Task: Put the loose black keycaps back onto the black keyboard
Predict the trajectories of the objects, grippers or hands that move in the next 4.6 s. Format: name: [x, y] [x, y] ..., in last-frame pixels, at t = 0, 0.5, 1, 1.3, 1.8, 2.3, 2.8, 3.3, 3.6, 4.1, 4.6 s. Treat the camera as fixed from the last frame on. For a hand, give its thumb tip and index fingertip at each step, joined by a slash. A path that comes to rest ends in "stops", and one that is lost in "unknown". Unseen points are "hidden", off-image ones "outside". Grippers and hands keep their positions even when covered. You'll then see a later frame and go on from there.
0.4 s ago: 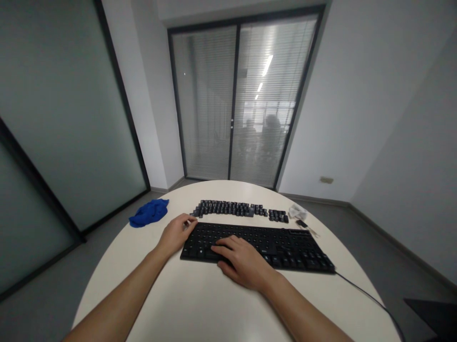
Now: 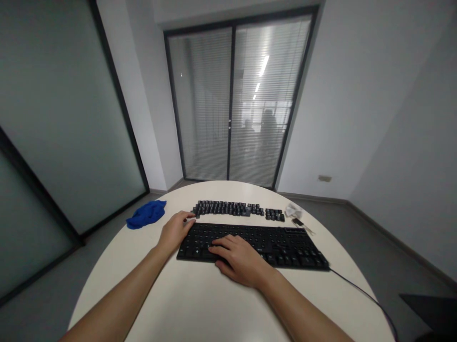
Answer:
small black keycap: [193, 213] [198, 212] [201, 214] [200, 224] [214, 238] [215, 239] [208, 233] [195, 237] [196, 240] [196, 243] [197, 244]
left hand: [193, 219]/[195, 217] [197, 218]/[202, 216] [200, 217]/[205, 216] [200, 224]/[204, 223] [213, 243]/[215, 232] [215, 244]/[214, 231] [206, 236]/[212, 232] [196, 240]/[199, 238] [196, 244]/[200, 241] [196, 246]/[199, 245] [196, 246]/[200, 248]
right hand: [218, 264]/[208, 252] [218, 265]/[209, 252] [218, 265]/[209, 252] [217, 264]/[209, 252] [217, 247]/[215, 236] [218, 244]/[215, 238] [220, 244]/[216, 239] [220, 246]/[216, 241] stops

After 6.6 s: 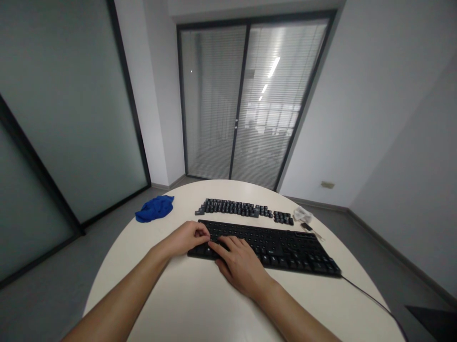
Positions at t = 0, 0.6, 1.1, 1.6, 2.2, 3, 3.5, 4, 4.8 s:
small black keycap: [209, 240] [209, 240] [209, 242] [214, 235] [222, 236] stops
left hand: [210, 239]/[209, 241] [210, 239]/[210, 241] [206, 245]/[211, 243] [212, 236]/[216, 233] [224, 238]/[222, 235] [225, 244]/[225, 238] [224, 245]/[224, 238] stops
right hand: [219, 261]/[209, 244] [219, 261]/[209, 244] [219, 260]/[212, 244] [221, 255]/[216, 239] [224, 244]/[225, 239] [226, 242]/[227, 243] [227, 242]/[228, 244] [227, 241]/[227, 240] [229, 241]/[224, 237]

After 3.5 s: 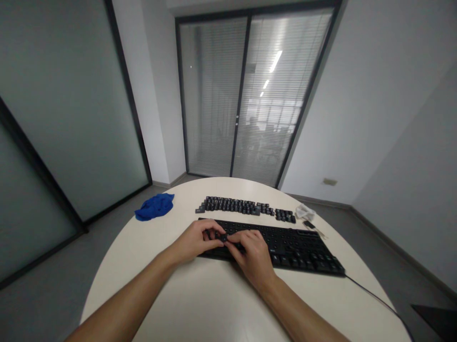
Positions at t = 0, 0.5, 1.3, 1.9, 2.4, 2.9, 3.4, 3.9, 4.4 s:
small black keycap: [224, 237] [223, 238] [222, 237] [222, 236] [209, 236] stops
left hand: [224, 244]/[224, 236] [224, 244]/[224, 236] [222, 243]/[222, 236] [220, 241]/[221, 236] [208, 239]/[211, 235] [205, 244]/[208, 240] [205, 242]/[208, 241] stops
right hand: [228, 241]/[228, 243] [228, 240]/[227, 239] [229, 240]/[225, 236] [229, 241]/[225, 236] [232, 239]/[227, 235] [220, 252]/[214, 240] [216, 259]/[209, 241] [217, 261]/[209, 240] [219, 260]/[214, 239]

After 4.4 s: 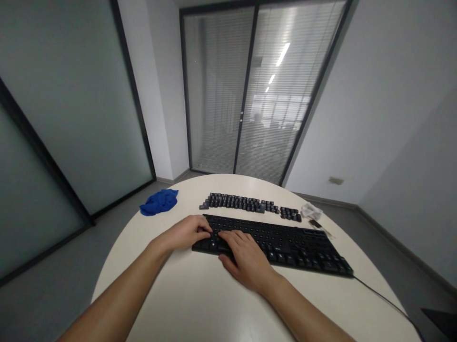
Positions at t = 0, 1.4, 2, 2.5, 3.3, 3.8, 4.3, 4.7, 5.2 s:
left hand: [210, 235]/[213, 236] [210, 238]/[212, 238] [211, 237]/[211, 243] [204, 214]/[209, 208] [213, 234]/[215, 235] [211, 240]/[218, 240] [211, 239]/[217, 239] [213, 237]/[214, 239] [214, 234]/[214, 237]

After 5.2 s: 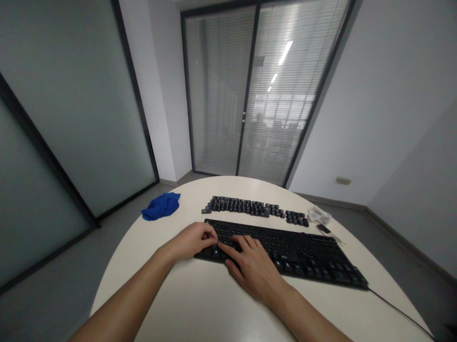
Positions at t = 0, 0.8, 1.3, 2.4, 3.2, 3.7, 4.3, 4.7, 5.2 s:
wide black keycap: [206, 211] [206, 211] [206, 211] [203, 212] [204, 240] [203, 243] [203, 245] [207, 246] [187, 240]
left hand: [217, 241]/[217, 243] [217, 243]/[217, 244] [215, 240]/[216, 239] [203, 217]/[207, 210] [204, 242]/[211, 238] [204, 244]/[208, 243] [207, 242]/[208, 244] [208, 243]/[203, 236] [216, 233]/[213, 230]
right hand: [229, 260]/[219, 244] [228, 261]/[220, 246] [228, 261]/[222, 244] [228, 262]/[223, 245] [229, 262]/[223, 244] [229, 261]/[223, 244] [225, 265]/[211, 244] [218, 263]/[208, 243] [223, 267]/[216, 242]

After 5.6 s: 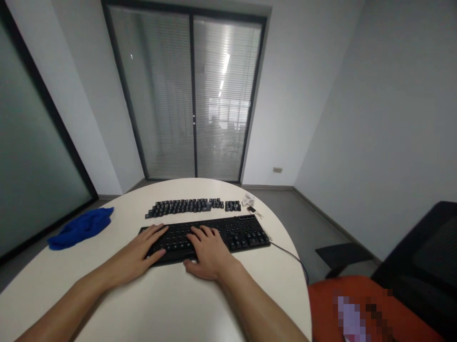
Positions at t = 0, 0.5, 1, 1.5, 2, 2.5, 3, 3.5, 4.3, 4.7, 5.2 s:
black keyboard: [209, 238] [192, 243] [177, 244] [176, 243] [170, 241] [164, 241] stops
long black keycap: [239, 207] [239, 207] [239, 207] [239, 207] [241, 209] [235, 225] [233, 229] stops
left hand: [164, 248]/[167, 228] [191, 235]/[186, 221] [187, 243]/[189, 221] [203, 248]/[203, 227] [187, 245]/[194, 224] [191, 237]/[192, 222] stops
right hand: [183, 263]/[187, 235] [196, 242]/[194, 234] [209, 230]/[208, 220] [242, 208]/[241, 203] [241, 212]/[241, 208] [233, 232]/[230, 223] [232, 231]/[233, 229] [230, 234]/[233, 232] [233, 233]/[231, 234] stops

